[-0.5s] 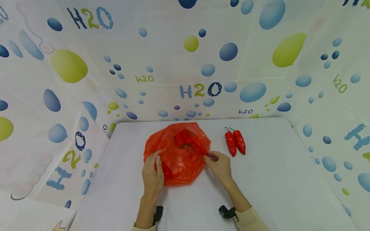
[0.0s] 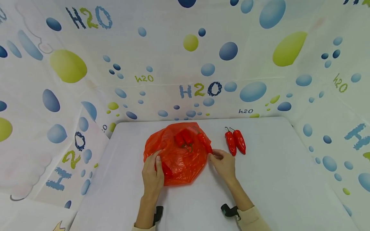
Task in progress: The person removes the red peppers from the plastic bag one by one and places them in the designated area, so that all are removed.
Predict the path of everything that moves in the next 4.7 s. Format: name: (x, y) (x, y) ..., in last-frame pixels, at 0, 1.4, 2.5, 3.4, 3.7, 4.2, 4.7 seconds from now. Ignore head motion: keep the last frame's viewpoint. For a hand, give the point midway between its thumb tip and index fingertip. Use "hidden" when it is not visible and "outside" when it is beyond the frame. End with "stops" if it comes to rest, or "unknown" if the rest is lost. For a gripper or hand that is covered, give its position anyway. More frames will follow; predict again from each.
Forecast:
red chili pepper: (205, 143) (221, 142) (225, 144) (216, 147) stops
right hand: (206, 152) (220, 151) (224, 152) (226, 152) (225, 151) (212, 147) (204, 147)

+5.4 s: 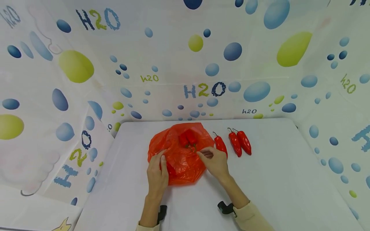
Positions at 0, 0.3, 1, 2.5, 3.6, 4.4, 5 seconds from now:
red chili pepper: (171, 169) (171, 169) (171, 169) (171, 169) (171, 168) (176, 163) (179, 160)
right hand: (194, 153) (188, 157) (178, 165) (168, 171) (170, 172) (176, 167) (179, 166)

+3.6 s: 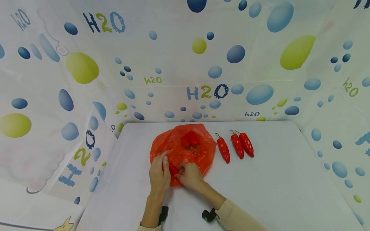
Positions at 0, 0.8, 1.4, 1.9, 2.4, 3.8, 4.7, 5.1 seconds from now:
red chili pepper: (173, 169) (178, 164) (181, 161) (183, 160) (186, 159) (195, 154) (202, 151) (205, 151)
right hand: (172, 173) (178, 168) (181, 167) (183, 167) (186, 167) (196, 164) (203, 162) (206, 161)

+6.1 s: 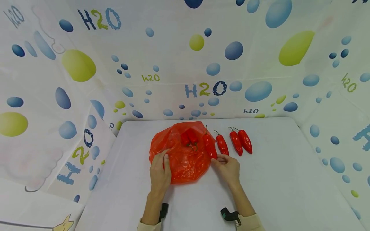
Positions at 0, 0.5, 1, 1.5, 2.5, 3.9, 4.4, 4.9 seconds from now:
red chili pepper: (210, 146) (215, 146) (215, 148) (219, 148) (216, 148) stops
right hand: (210, 158) (213, 157) (214, 158) (217, 156) (218, 158) (196, 145) (193, 142) (190, 143)

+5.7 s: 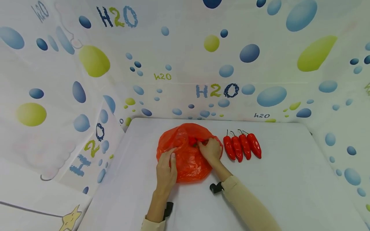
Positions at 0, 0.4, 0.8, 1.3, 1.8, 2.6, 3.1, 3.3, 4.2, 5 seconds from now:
red chili pepper: (200, 139) (201, 139) (201, 138) (204, 137) (206, 137) (208, 133) (212, 134) (214, 134) (235, 142) (249, 147)
right hand: (197, 142) (198, 142) (198, 142) (200, 140) (202, 139) (208, 140) (213, 143) (216, 143) (234, 151) (250, 157)

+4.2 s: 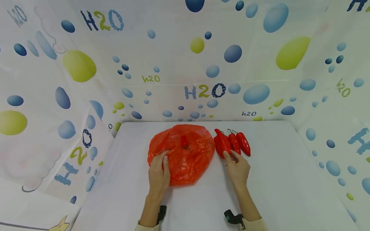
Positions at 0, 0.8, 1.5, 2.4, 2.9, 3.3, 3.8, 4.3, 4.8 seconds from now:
red chili pepper: (224, 142) (238, 146) (246, 152) (249, 158) (249, 159) (248, 161) stops
right hand: (223, 151) (238, 156) (245, 162) (249, 169) (249, 170) (248, 169) (249, 169) (251, 167) (239, 156)

